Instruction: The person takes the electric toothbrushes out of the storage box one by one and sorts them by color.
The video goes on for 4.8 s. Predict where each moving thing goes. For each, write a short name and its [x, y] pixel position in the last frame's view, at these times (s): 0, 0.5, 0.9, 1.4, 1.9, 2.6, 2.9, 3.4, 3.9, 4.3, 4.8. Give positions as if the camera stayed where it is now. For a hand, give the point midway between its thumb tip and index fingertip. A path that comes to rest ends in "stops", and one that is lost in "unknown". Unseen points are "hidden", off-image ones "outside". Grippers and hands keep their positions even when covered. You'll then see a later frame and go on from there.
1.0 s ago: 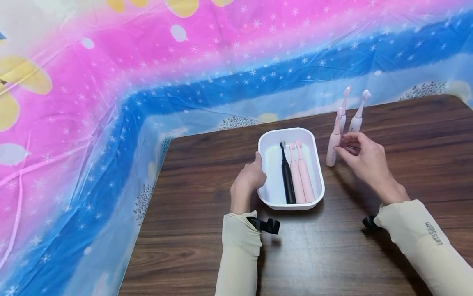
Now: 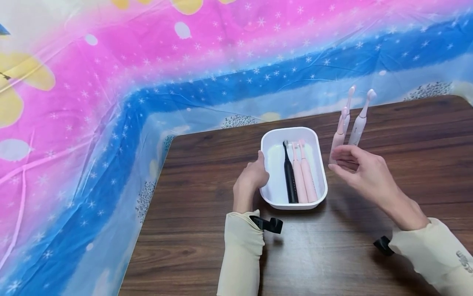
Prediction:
black electric toothbrush: [289, 173] [289, 173] [289, 173] [283, 174] [275, 172] [274, 172] [273, 171] [272, 170] [275, 168] [278, 161] [282, 156]
right hand: [323, 160] [292, 165] [283, 174] [276, 177] [271, 178] [269, 174] [267, 173] [266, 173] [269, 169] [273, 162] [277, 158]

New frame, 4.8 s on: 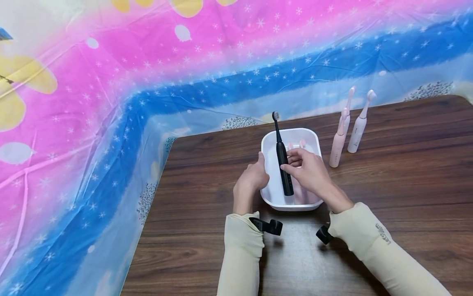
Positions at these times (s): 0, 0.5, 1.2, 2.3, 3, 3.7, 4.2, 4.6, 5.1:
black electric toothbrush: [282, 157] [286, 153] [304, 146] [368, 134] [361, 139] [359, 143] stops
right hand: [277, 159] [281, 157] [298, 154] [356, 143] [351, 145] [349, 149] [350, 149] [353, 149] [356, 159]

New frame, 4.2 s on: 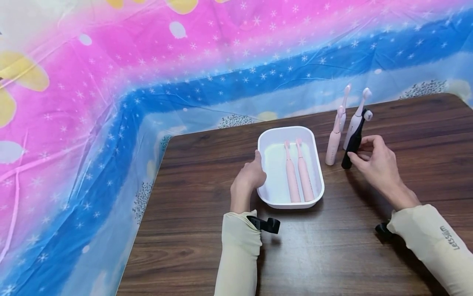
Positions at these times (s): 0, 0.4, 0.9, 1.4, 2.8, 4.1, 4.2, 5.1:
pink electric toothbrush: [290, 173] [290, 173] [290, 173] [290, 173] [275, 172] [270, 173] [270, 172] [276, 163]
right hand: [346, 148] [348, 148] [351, 157] [314, 161] [274, 174] [267, 178] [267, 177] [272, 163]

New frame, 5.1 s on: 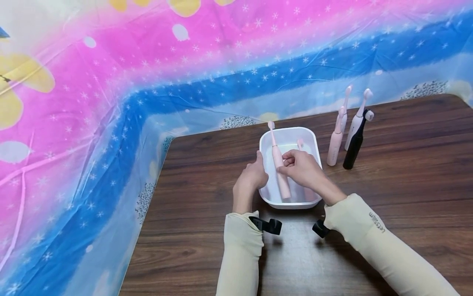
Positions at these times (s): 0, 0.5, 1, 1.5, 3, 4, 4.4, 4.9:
pink electric toothbrush: [279, 162] [286, 154] [301, 146] [328, 137] [338, 158] stops
right hand: [274, 163] [282, 158] [296, 153] [321, 147] [331, 164] [344, 163] [317, 175] [295, 178]

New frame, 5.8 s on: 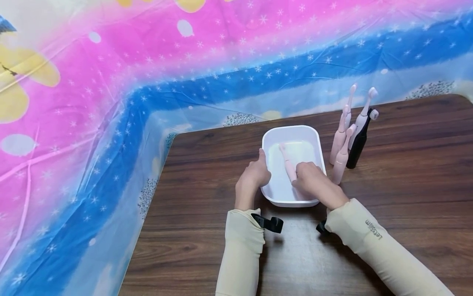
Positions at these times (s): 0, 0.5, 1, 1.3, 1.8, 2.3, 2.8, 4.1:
pink electric toothbrush: [291, 171] [283, 172] [282, 167] [283, 161] [289, 153] [302, 152] [329, 154] [367, 159]
right hand: [291, 180] [283, 183] [281, 174] [280, 167] [287, 161] [297, 162] [318, 169] [352, 167]

